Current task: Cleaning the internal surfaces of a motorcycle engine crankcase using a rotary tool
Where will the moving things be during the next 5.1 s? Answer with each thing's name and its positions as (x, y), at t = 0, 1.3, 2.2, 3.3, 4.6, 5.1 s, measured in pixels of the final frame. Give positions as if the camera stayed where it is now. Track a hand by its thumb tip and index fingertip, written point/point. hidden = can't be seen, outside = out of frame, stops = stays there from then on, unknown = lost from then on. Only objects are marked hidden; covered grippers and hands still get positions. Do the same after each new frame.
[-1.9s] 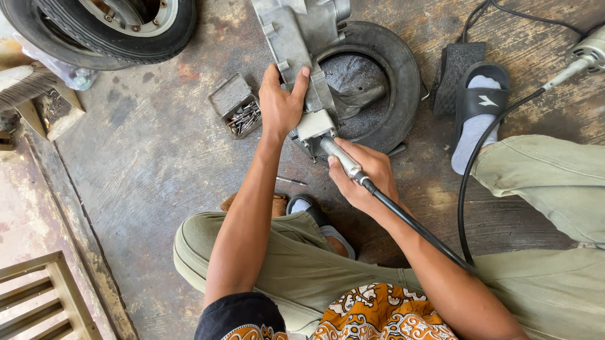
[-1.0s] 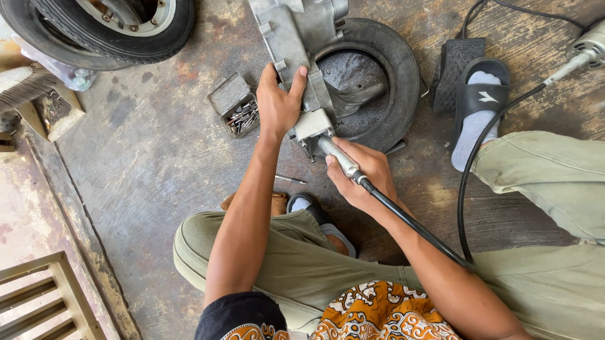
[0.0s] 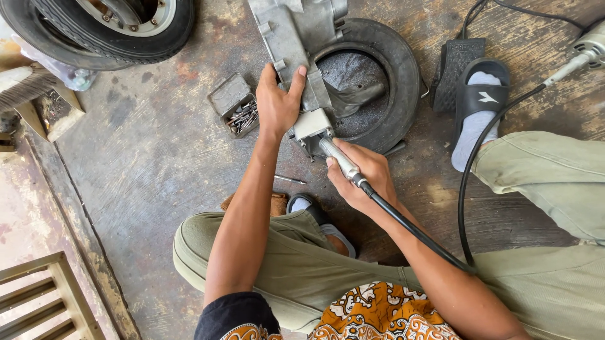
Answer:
right hand: (332, 163)/(334, 142) (329, 166)/(331, 145) stops

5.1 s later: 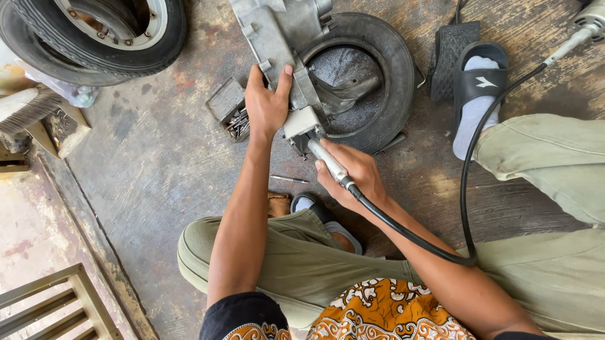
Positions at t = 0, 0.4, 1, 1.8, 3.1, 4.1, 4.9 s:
gray metal engine crankcase: (288, 59) (288, 60) (290, 59) (284, 61) (275, 52) (268, 48) (273, 94)
silver rotary tool with black flexible shaft: (328, 161) (327, 163) (328, 161) (385, 174) (394, 90) (342, 74) (364, 41)
left hand: (289, 68)/(278, 74) (289, 69)/(277, 75) (290, 67)/(278, 72) (284, 66)/(274, 72) (268, 52)/(261, 58) (279, 66)/(266, 57) (283, 65)/(259, 77)
right hand: (320, 167)/(321, 143) (319, 169)/(320, 146) (320, 167)/(320, 144) (375, 176)/(372, 151) (389, 93)/(396, 64) (336, 78)/(338, 59) (358, 44)/(362, 20)

